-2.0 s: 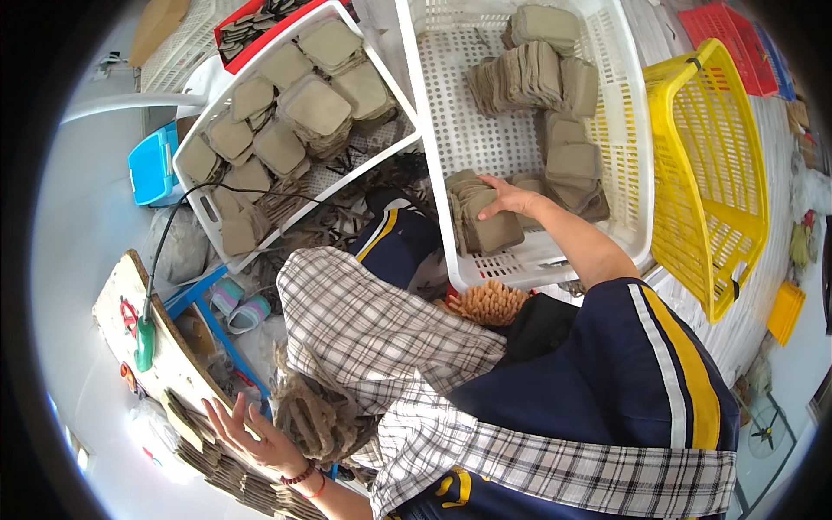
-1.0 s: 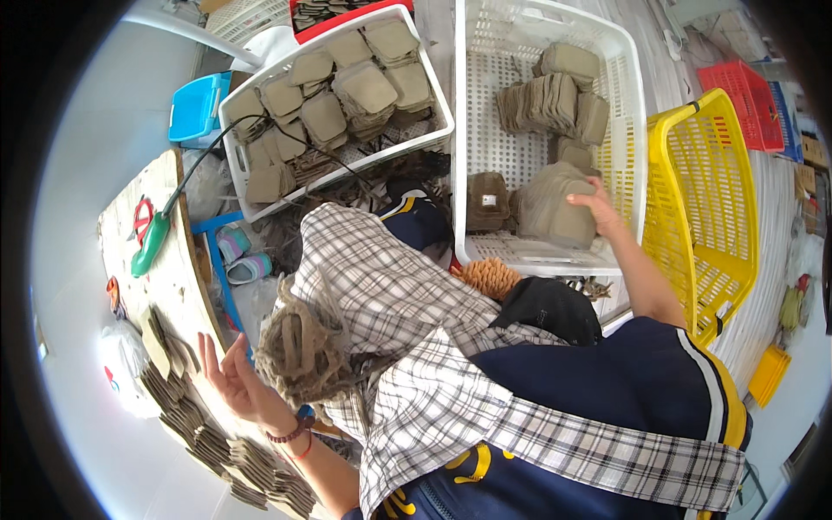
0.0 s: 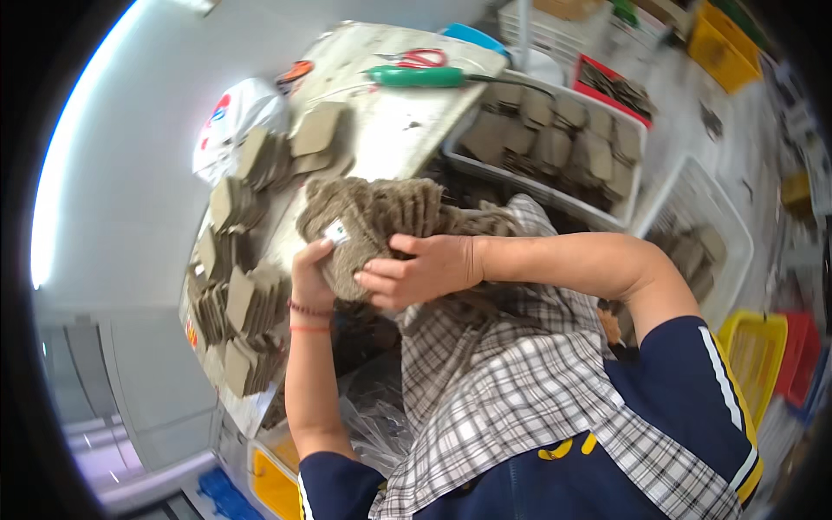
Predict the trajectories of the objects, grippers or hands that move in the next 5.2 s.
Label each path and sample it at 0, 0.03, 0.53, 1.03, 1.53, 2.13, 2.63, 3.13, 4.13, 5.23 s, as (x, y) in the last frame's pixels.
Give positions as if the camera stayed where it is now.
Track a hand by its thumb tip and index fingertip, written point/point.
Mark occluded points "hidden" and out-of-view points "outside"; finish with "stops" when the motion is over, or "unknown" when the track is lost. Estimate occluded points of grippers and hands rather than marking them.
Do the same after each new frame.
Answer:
stack of furry brown fabric pads: (374, 227) (362, 225) (326, 192) (328, 190) (338, 190) (335, 181) stops
brown fabric pad: (611, 288) (611, 288) (611, 288) (611, 288) (611, 288) (611, 288) (600, 297) (663, 270) (351, 181) (296, 240)
brown fabric pad: (347, 248) (339, 248) (313, 197) (315, 187) (316, 203) hidden hidden hidden hidden (319, 193)
green electric fabric cutter: (419, 77) (419, 77) (419, 77) (419, 77) (419, 77) (419, 77) (419, 77) (419, 77) (419, 77) (473, 101)
left hand: (323, 238)/(348, 212) (315, 234)/(340, 209) (301, 187)/(307, 172) (270, 169)/(302, 163) (296, 187)/(295, 171) (258, 179)/(256, 184) (206, 254)/(201, 272) (232, 254)/(219, 254) (368, 214)/(317, 184) (306, 253)/(294, 243)
right hand: (392, 295)/(384, 286) (381, 288)/(374, 282) (377, 235)/(342, 211) (331, 190)/(346, 167) (320, 220)/(347, 191) (628, 300)/(626, 303) (598, 307)/(595, 320) (663, 288)/(665, 289) (306, 156)/(306, 159) (479, 109)/(479, 110)

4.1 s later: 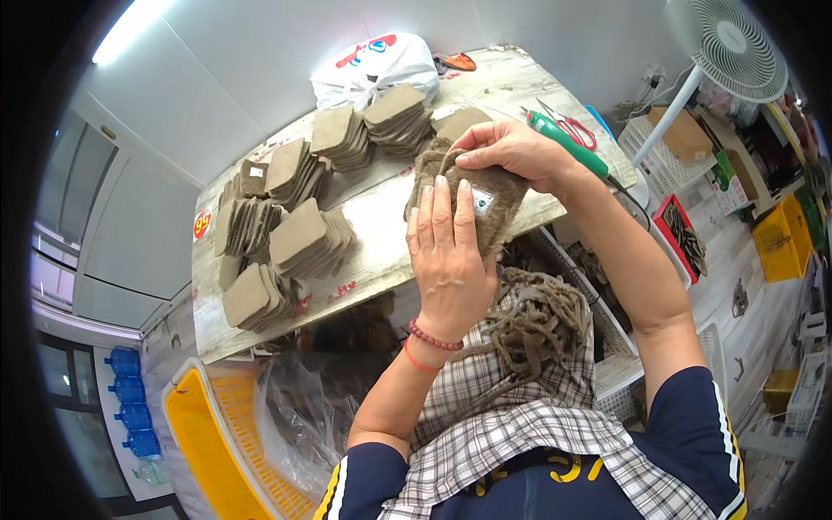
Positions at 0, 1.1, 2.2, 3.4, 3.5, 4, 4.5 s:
brown fabric pad: (484, 204) (398, 222) (475, 245) (502, 297) (499, 302) (507, 327) (477, 328)
green electric fabric cutter: (569, 144) (604, 199) (583, 345) (607, 346) (603, 348) (583, 350) (585, 351)
left hand: (484, 243)/(465, 190) (408, 243)/(396, 224) (486, 275)/(476, 249) (492, 319)/(496, 289) (489, 323)/(495, 290) (498, 345)/(504, 308) (468, 328)/(467, 306)
right hand: (460, 155)/(452, 156) (610, 210)/(604, 208) (592, 371)/(586, 349) (619, 375)/(614, 348) (614, 378)/(613, 348) (592, 380)/(597, 351) (599, 372)/(591, 358)

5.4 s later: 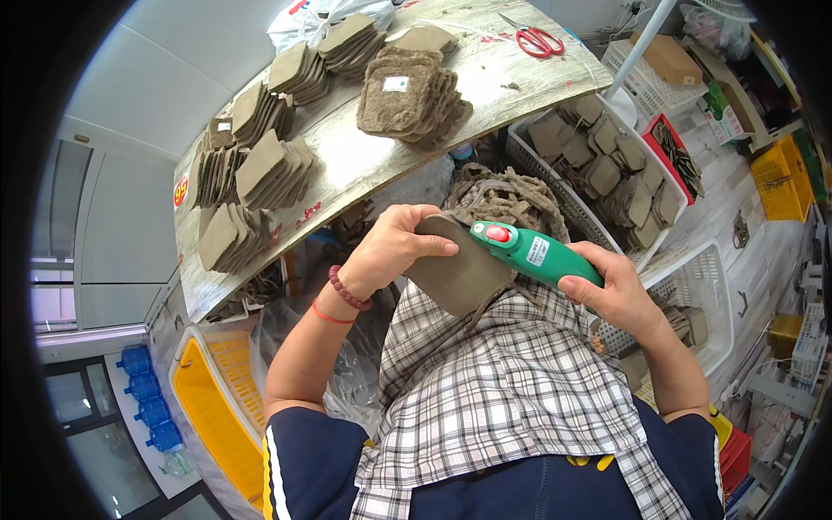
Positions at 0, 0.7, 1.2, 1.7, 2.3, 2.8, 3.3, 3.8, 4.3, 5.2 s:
brown fabric pad: (455, 264) (394, 234) (400, 240) (421, 257) (358, 212) (250, 161) stops
brown fabric pad: (395, 94) (395, 94) (395, 94) (395, 94) (395, 94) (395, 94) (397, 87) (318, 95) (422, 109) (484, 167)
green electric fabric cutter: (536, 255) (529, 230) (518, 253) (502, 254) (524, 210) (563, 223) (571, 225) (562, 210) (549, 208) (582, 193)
left hand: (454, 249)/(457, 232) (373, 218)/(377, 207) (381, 226)/(383, 216) (410, 240)/(412, 231) (339, 207)/(343, 195) (234, 169)/(222, 165) (429, 109)/(374, 82) (332, 109)/(327, 94) (424, 126)/(412, 113) (482, 187)/(480, 164)
right hand: (561, 285)/(558, 260) (548, 253)/(545, 243) (535, 283)/(543, 252) (520, 285)/(526, 252) (536, 241)/(538, 228) (573, 243)/(572, 244) (578, 247)/(578, 248) (571, 237)/(571, 232) (557, 236)/(555, 229) (593, 221)/(587, 218)

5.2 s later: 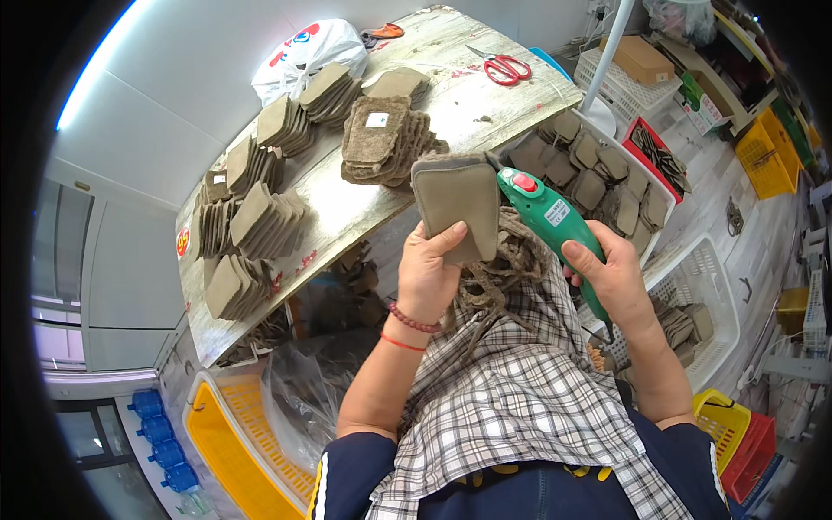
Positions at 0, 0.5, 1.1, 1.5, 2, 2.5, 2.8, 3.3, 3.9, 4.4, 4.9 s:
brown fabric pad: (458, 207) (456, 233) (448, 254) (422, 260) (448, 290) (250, 217) (253, 208) (249, 214) stops
brown fabric pad: (374, 131) (374, 131) (374, 131) (374, 131) (374, 131) (374, 131) (374, 131) (371, 122) (351, 127) (413, 137) (456, 158)
green electric fabric cutter: (553, 218) (555, 252) (540, 249) (535, 262) (515, 269) (538, 243) (558, 248) (554, 249) (527, 219) (531, 221) (543, 206)
left hand: (459, 224)/(457, 202) (448, 247)/(448, 209) (435, 257)/(428, 233) (413, 243)/(411, 231) (447, 276)/(444, 258) (237, 217)/(234, 208) (237, 199)/(217, 192) (390, 143)/(369, 124) (345, 152)/(338, 140) (419, 154)/(408, 139) (464, 181)/(453, 167)
right hand: (564, 244)/(562, 240) (567, 283)/(575, 253) (556, 270)/(555, 270) (553, 282)/(552, 280) (535, 290)/(534, 281) (551, 261)/(548, 263) (570, 263)/(567, 269) (569, 267)/(564, 271) (538, 246)/(539, 240) (536, 247)/(539, 242) (548, 232)/(551, 230)

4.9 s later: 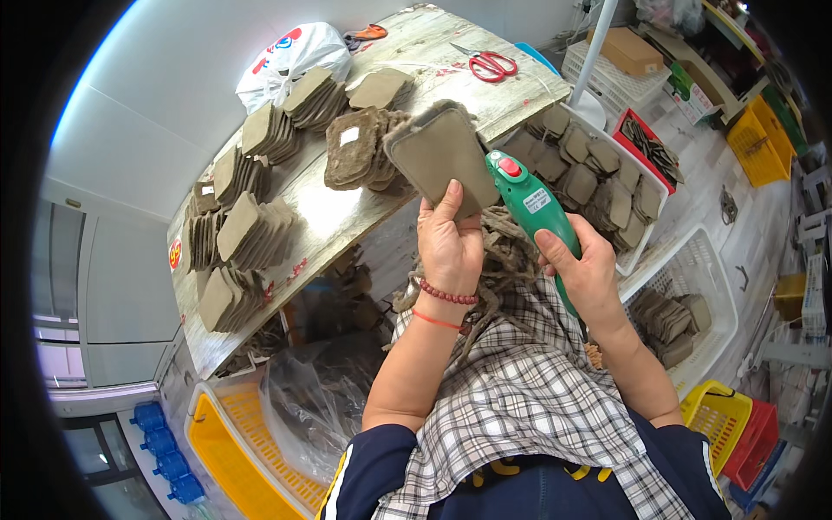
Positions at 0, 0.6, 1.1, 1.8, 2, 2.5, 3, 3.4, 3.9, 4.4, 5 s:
brown fabric pad: (442, 160) (461, 193) (459, 218) (436, 244) (423, 249) (445, 280) (300, 239) (240, 213) (237, 227) stops
brown fabric pad: (350, 147) (350, 147) (350, 147) (350, 147) (350, 147) (350, 147) (350, 147) (350, 147) (345, 137) (366, 147) (430, 150)
green electric fabric cutter: (533, 207) (559, 210) (549, 235) (544, 243) (537, 256) (515, 262) (517, 245) (544, 243) (541, 247) (516, 220) (531, 215)
left hand: (452, 183)/(440, 169) (453, 213)/(448, 190) (445, 232)/(445, 205) (422, 238)/(421, 216) (412, 228)/(408, 217) (440, 259)/(438, 246) (284, 225)/(282, 214) (230, 204)/(209, 196) (357, 155)/(344, 139) (373, 159)/(360, 147) (441, 168)/(424, 153)
right hand: (539, 233)/(542, 230) (572, 235)/(569, 234) (562, 262)/(567, 247) (561, 262)/(560, 266) (556, 275)/(556, 275) (533, 282)/(536, 277) (535, 264)/(534, 266) (561, 261)/(560, 266) (555, 265)/(554, 269) (526, 249)/(528, 241) (539, 243)/(540, 237)

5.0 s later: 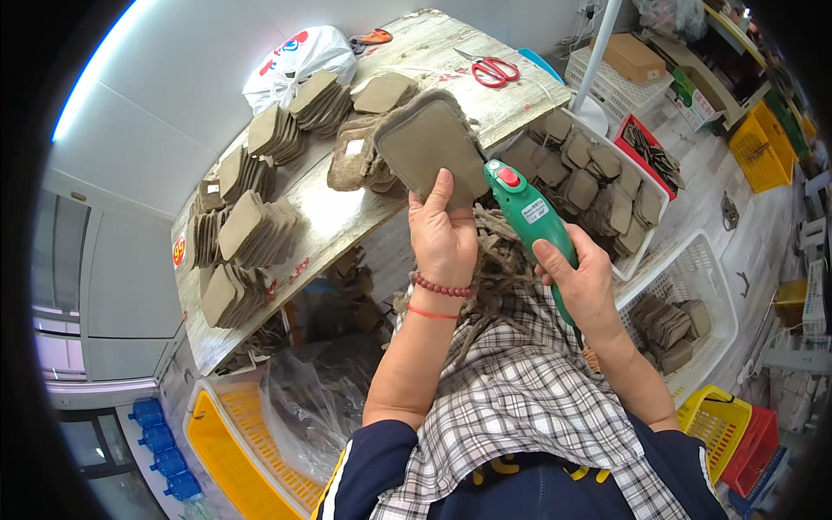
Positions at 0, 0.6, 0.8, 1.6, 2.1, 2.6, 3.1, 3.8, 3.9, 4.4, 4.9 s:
brown fabric pad: (432, 152) (463, 188) (459, 201) (460, 246) (427, 262) (415, 264) (431, 281) (435, 268) (406, 239) (400, 234) (410, 248)
green electric fabric cutter: (530, 217) (559, 209) (566, 229) (544, 240) (540, 261) (532, 268) (515, 275) (508, 231) (518, 239) (506, 256) (498, 229)
left hand: (443, 171)/(426, 155) (461, 212)/(451, 186) (445, 218)/(442, 188) (443, 253)/(449, 226) (412, 262)/(413, 240) (404, 248)/(403, 234) (426, 268)/(425, 254) (424, 251)/(427, 234) (385, 232)/(391, 221) (377, 233)/(373, 223) (391, 244)/(387, 234)
right hand: (537, 244)/(539, 239) (571, 233)/(568, 235) (580, 256)/(579, 242) (561, 262)/(559, 263) (561, 279)/(559, 282) (552, 286)/(550, 285) (536, 298)/(534, 286) (522, 248)/(522, 255) (531, 258)/(532, 262) (523, 282)/(524, 273) (512, 252)/(514, 250)

